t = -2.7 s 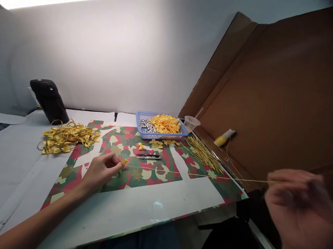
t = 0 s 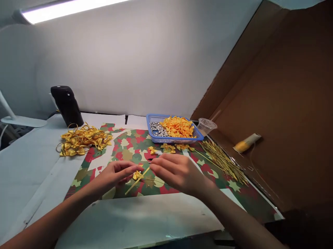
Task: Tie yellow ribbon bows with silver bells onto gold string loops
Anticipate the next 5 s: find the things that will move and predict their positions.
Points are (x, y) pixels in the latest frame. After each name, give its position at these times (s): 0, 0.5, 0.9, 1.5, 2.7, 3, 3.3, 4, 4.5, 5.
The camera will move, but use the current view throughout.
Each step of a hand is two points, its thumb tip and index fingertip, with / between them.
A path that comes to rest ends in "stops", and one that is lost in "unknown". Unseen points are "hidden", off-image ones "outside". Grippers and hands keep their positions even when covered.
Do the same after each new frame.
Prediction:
short gold string: (138, 180) (141, 164) (142, 165) (134, 168) (141, 173) (141, 173) (141, 174) (138, 175) (141, 176) (142, 177)
left hand: (139, 167)/(141, 175) (140, 178)/(138, 183) (138, 168)/(138, 175) (129, 158)/(124, 158) (139, 174)/(136, 181) (138, 174)/(135, 182) (138, 175)/(135, 182) (138, 172)/(136, 179) (135, 176)/(135, 183) (137, 176)/(136, 183)
right hand: (156, 167)/(153, 170) (150, 157)/(146, 158) (144, 161)/(146, 160) (139, 176)/(140, 177) (140, 166)/(141, 167) (139, 167)/(141, 167) (138, 167)/(140, 167) (137, 168)/(139, 169) stops

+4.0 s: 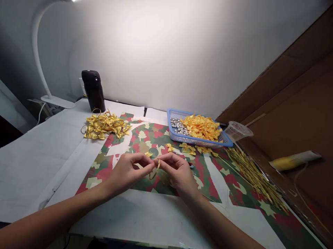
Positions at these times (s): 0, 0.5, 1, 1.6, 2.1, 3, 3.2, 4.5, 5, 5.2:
yellow ribbon bow with silver bell: (148, 155) (148, 155) (148, 155) (148, 155) (148, 155) (147, 157) (149, 157) (155, 162) (157, 170) (158, 173)
short gold string: (157, 168) (160, 169) (160, 171) (159, 170) (160, 170) (164, 163) (161, 164) (164, 161) (162, 165) (160, 167)
left hand: (157, 164)/(153, 171) (153, 168)/(152, 175) (155, 169)/(153, 175) (157, 170)/(156, 171) (157, 169)/(156, 171) (149, 159)/(141, 159) (151, 160)/(146, 163) (156, 164)/(154, 164) (160, 173)/(160, 169) (160, 178)/(163, 173)
right hand: (156, 160)/(157, 162) (157, 162)/(157, 161) (157, 162)/(157, 162) (157, 163)/(157, 162) (157, 162)/(157, 163) (162, 156)/(163, 156) (157, 159)/(158, 158) (164, 155)/(165, 154) (162, 158)/(164, 157) (161, 159)/(162, 159)

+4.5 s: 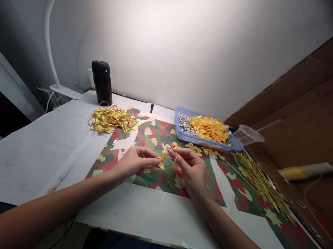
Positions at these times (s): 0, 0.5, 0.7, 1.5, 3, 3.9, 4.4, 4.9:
yellow ribbon bow with silver bell: (162, 159) (165, 167) (167, 170) (163, 163) (162, 164) (163, 161) stops
short gold string: (171, 158) (169, 162) (166, 164) (168, 167) (166, 165) (163, 171) stops
left hand: (162, 161)/(159, 161) (167, 170)/(166, 166) (167, 176)/(169, 170) (162, 163)/(165, 161) (165, 165)/(165, 163) (163, 164)/(166, 162) (164, 166)/(165, 162) (165, 167)/(165, 162)
right hand: (171, 153)/(172, 152) (170, 155)/(172, 154) (168, 156)/(169, 156) (168, 159)/(168, 160) (167, 161)/(167, 161) (167, 162)/(166, 165) stops

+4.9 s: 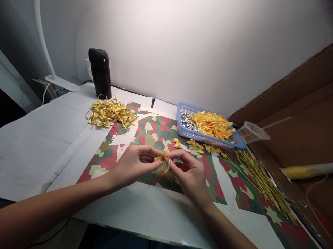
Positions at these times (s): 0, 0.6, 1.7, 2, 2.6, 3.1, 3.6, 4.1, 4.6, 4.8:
yellow ribbon bow with silver bell: (163, 156) (163, 155) (146, 137) (143, 134) (146, 143) (151, 153) (150, 156) (149, 148) (150, 140) (149, 139)
short gold string: (165, 167) (159, 166) (148, 146) (142, 141) (147, 149) (150, 161) (151, 161) (151, 153) (144, 144) (144, 142)
needle with thin yellow thread: hidden hidden (167, 152) (189, 162) (223, 158) (181, 137) (153, 155) (163, 157) (149, 154) (162, 162)
left hand: (166, 163)/(165, 158) (163, 159)/(165, 157) (148, 140)/(148, 136) (145, 138)/(145, 133) (146, 146)/(147, 140) (150, 157)/(152, 149) (150, 156)/(154, 149) (151, 150)/(152, 140) (151, 143)/(150, 133) (150, 140)/(148, 130)
right hand: (166, 158)/(166, 161) (167, 158)/(166, 153) (187, 168)/(188, 175) (230, 182)/(233, 190) (316, 173)/(302, 175) (210, 102)/(210, 108) (150, 149)/(155, 150) (166, 160)/(170, 156) (146, 162)/(146, 165) (167, 165)/(168, 170)

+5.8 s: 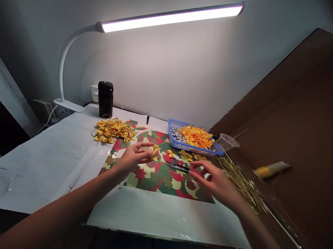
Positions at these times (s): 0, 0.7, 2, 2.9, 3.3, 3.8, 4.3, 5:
yellow ribbon bow with silver bell: (156, 152) (150, 140) (164, 159) stops
short gold string: (149, 150) (145, 139) (156, 161) (158, 161) (158, 161) (159, 160) stops
needle with thin yellow thread: (176, 165) (186, 165) (166, 183) stops
left hand: (156, 153)/(154, 146) (148, 141)/(147, 137) (164, 161)/(159, 159) (166, 162)/(162, 157) (166, 163)/(162, 158) (166, 162)/(164, 157) stops
right hand: (191, 172)/(190, 167) (209, 178)/(207, 181) (176, 159)/(176, 160) (177, 160)/(177, 161) (176, 161)/(176, 161) stops

